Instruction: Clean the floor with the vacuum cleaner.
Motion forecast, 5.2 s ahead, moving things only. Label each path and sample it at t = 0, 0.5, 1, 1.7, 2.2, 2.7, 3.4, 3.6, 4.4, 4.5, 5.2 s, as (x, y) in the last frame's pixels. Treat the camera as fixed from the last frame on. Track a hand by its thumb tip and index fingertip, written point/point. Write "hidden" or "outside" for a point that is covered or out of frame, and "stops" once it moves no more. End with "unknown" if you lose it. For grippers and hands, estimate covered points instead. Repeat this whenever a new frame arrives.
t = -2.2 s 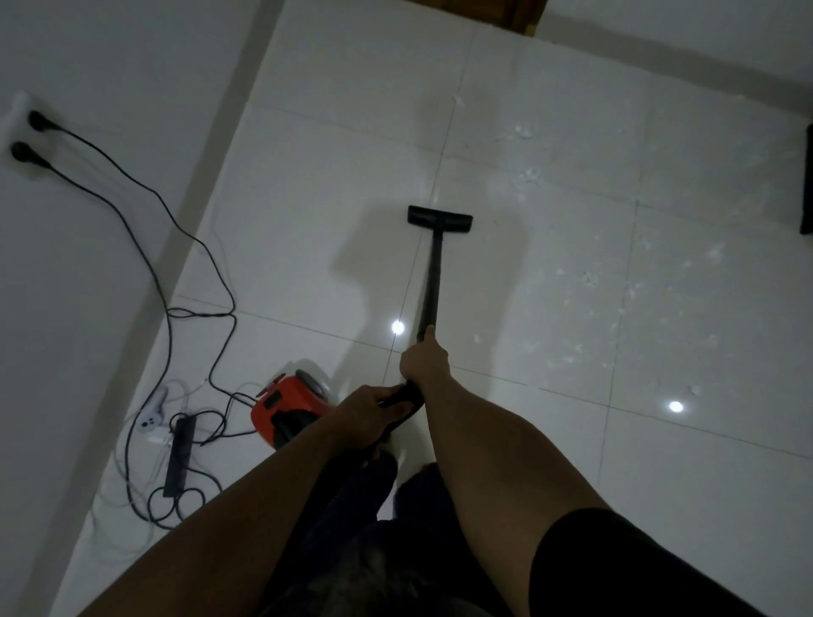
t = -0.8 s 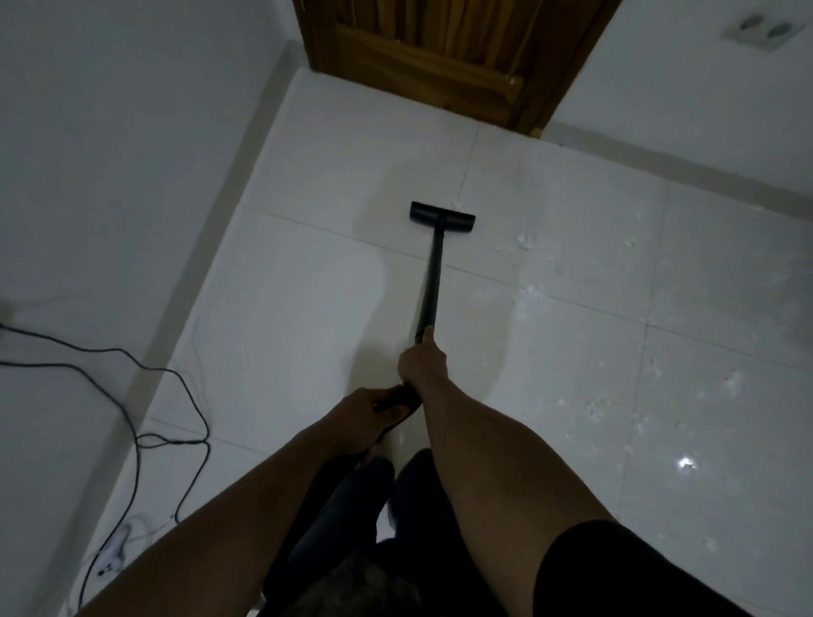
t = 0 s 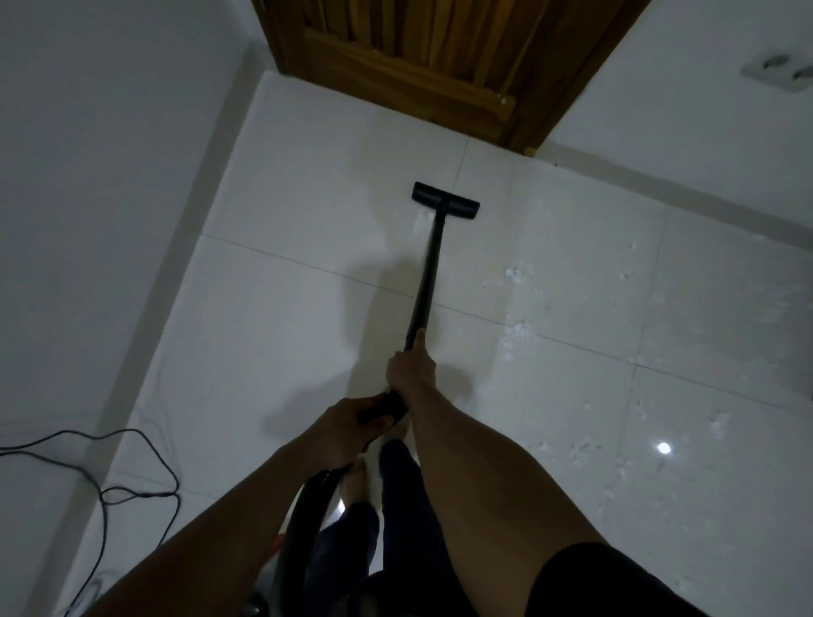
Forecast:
black vacuum wand with floor nozzle: (427, 282) (450, 211) (458, 203) (413, 370) outside outside outside outside outside outside outside
red and black vacuum cleaner canister: (269, 560) (318, 475) (326, 464) outside outside outside outside outside (272, 589) stops
left hand: (393, 410)/(392, 388) (422, 317)/(418, 304) (427, 305)/(425, 292) (367, 540)/(375, 503) outside outside outside outside outside outside outside
right hand: (400, 358)/(427, 327) (426, 281)/(449, 259) (433, 270)/(455, 248) (388, 437)/(420, 397) outside outside outside outside outside outside outside

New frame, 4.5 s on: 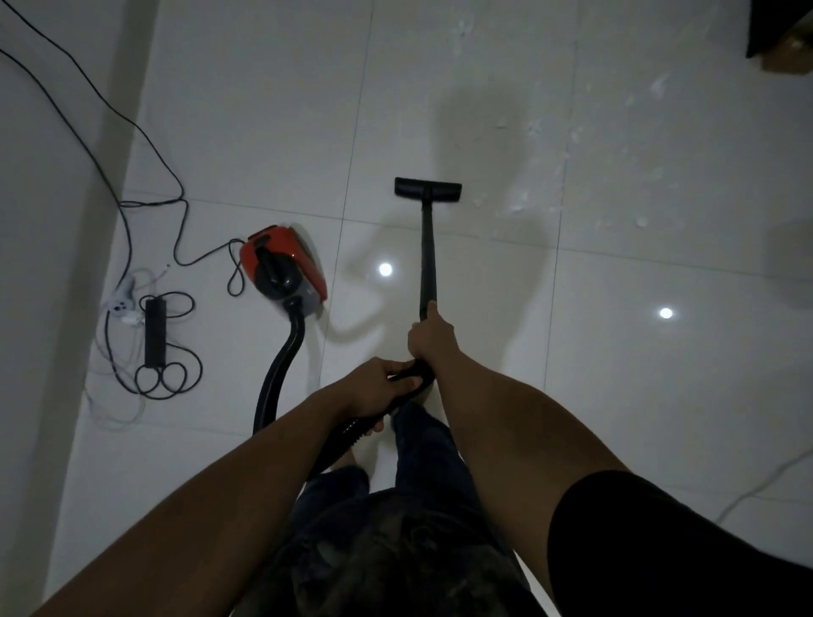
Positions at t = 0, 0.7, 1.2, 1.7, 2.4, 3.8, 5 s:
black vacuum wand with floor nozzle: (428, 263) (414, 139) (400, 48) outside outside outside outside
red and black vacuum cleaner canister: (282, 270) (282, 270) (282, 270) (282, 270) hidden outside (276, 13)
left hand: (421, 375)/(419, 365) (421, 224)/(416, 230) (392, 114)/(397, 130) outside/(410, 14) outside outside outside
right hand: (420, 327)/(439, 297) (419, 203)/(424, 189) (398, 129)/(411, 106) (408, 23)/(422, 5) outside outside outside

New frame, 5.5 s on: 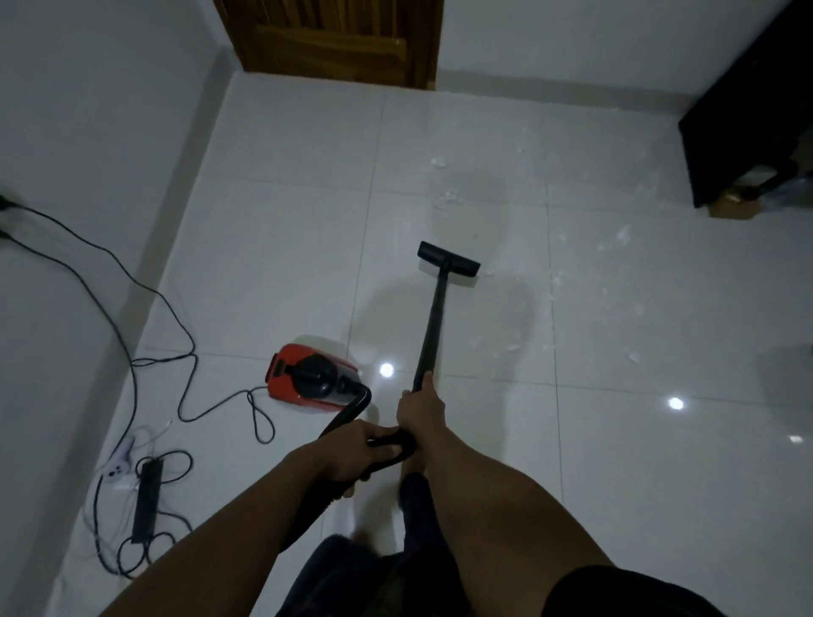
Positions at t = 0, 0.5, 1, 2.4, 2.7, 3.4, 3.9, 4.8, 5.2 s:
black vacuum wand with floor nozzle: (432, 333) (436, 550) outside (543, 459) (515, 393) (486, 272) (496, 206) (451, 143) (439, 108)
red and black vacuum cleaner canister: (311, 378) (286, 534) (302, 594) (308, 411) (308, 411) (308, 411) (308, 411) (308, 411) (326, 346)
left hand: (397, 444)/(400, 426) outside outside (579, 605)/(559, 575) (545, 511)/(528, 493) (500, 348)/(494, 347) (511, 258)/(502, 261) (448, 183)/(444, 190) (429, 141)/(428, 148)
right hand: (408, 393)/(431, 370) (405, 594)/(442, 563) outside (544, 529)/(544, 481) (519, 457)/(522, 418) (482, 332)/(487, 305) (492, 257)/(500, 241) (444, 194)/(455, 181) (430, 159)/(444, 149)

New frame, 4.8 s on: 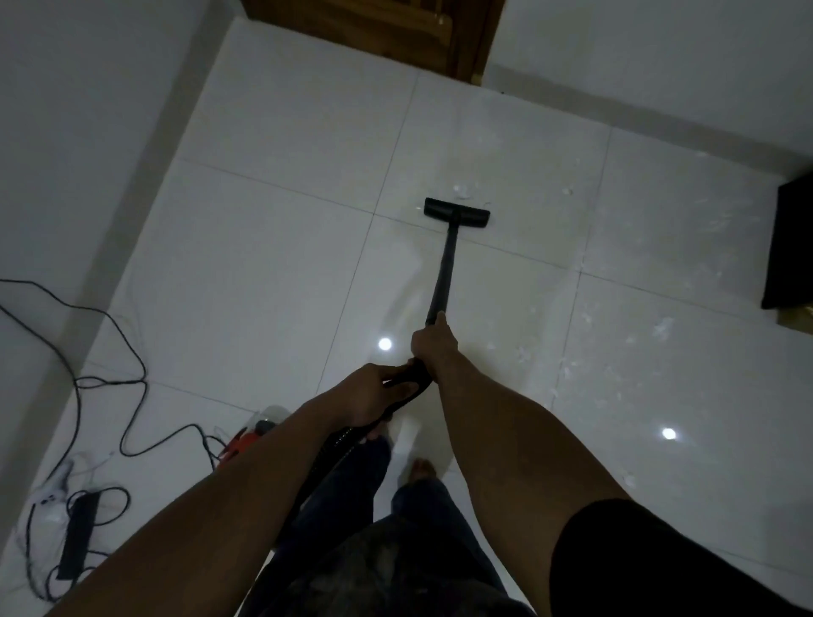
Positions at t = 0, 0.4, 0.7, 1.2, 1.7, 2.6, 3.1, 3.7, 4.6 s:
black vacuum wand with floor nozzle: (443, 280) (440, 218) (458, 154) (487, 64) (489, 42) (443, 217) (477, 416) outside outside
red and black vacuum cleaner canister: (248, 441) (267, 407) (290, 368) (361, 242) (362, 222) (309, 402) (274, 523) outside outside
left hand: (413, 380)/(412, 366) (401, 300)/(405, 293) (424, 228)/(426, 227) (469, 127)/(463, 134) (471, 101)/(466, 103) (394, 319)/(399, 306) (421, 551)/(427, 519) outside outside
right hand: (422, 338)/(445, 310) (416, 279)/(442, 257) (432, 223)/(456, 202) (464, 137)/(482, 122) (469, 107)/(486, 95) (416, 282)/(437, 259) (439, 462)/(467, 425) outside outside

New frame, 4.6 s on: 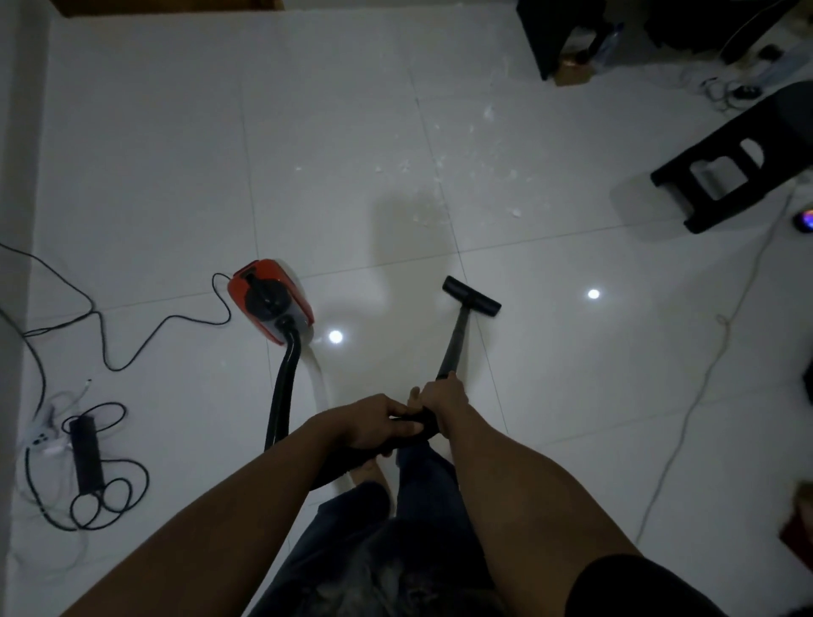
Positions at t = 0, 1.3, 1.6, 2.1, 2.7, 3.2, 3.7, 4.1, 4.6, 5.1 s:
black vacuum wand with floor nozzle: (452, 350) (497, 248) (480, 213) (456, 159) (446, 102) (455, 72) (417, 44) (377, 10) outside outside
red and black vacuum cleaner canister: (271, 300) (273, 308) (273, 308) (273, 308) (273, 308) (273, 308) (273, 308) (273, 308) outside outside
left hand: (418, 421)/(420, 410) (522, 311)/(509, 309) (511, 271)/(498, 275) (484, 205)/(475, 215) (477, 146)/(467, 160) (470, 107)/(462, 122) (432, 76)/(424, 95) (390, 32)/(388, 53) outside outside
right hand: (428, 390)/(441, 376) (498, 294)/(496, 281) (486, 263)/(486, 243) (464, 215)/(460, 195) (457, 159)/(453, 140) (454, 128)/(457, 114) (422, 96)/(425, 84) (384, 62)/(388, 56) (372, 2)/outside outside

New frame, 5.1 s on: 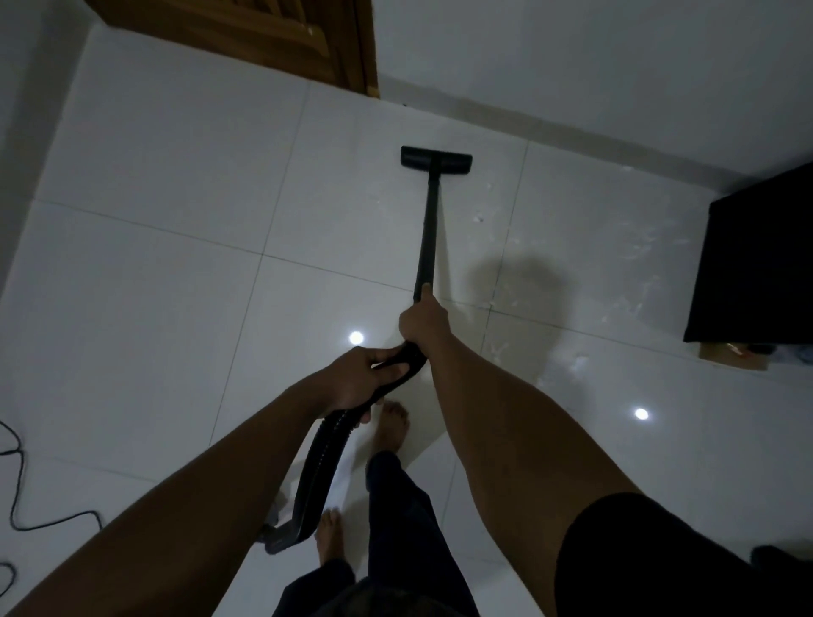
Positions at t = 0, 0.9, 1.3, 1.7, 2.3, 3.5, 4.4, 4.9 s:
black vacuum wand with floor nozzle: (427, 244) (428, 272) (399, 428) outside outside outside outside outside
red and black vacuum cleaner canister: (271, 519) hidden hidden outside outside (239, 577) stops
left hand: (407, 364)/(405, 347) (385, 407)/(384, 381) (336, 600)/(343, 543) outside outside outside outside outside
right hand: (412, 316)/(431, 282) (395, 331)/(426, 311) (355, 470)/(398, 440) outside outside outside outside outside

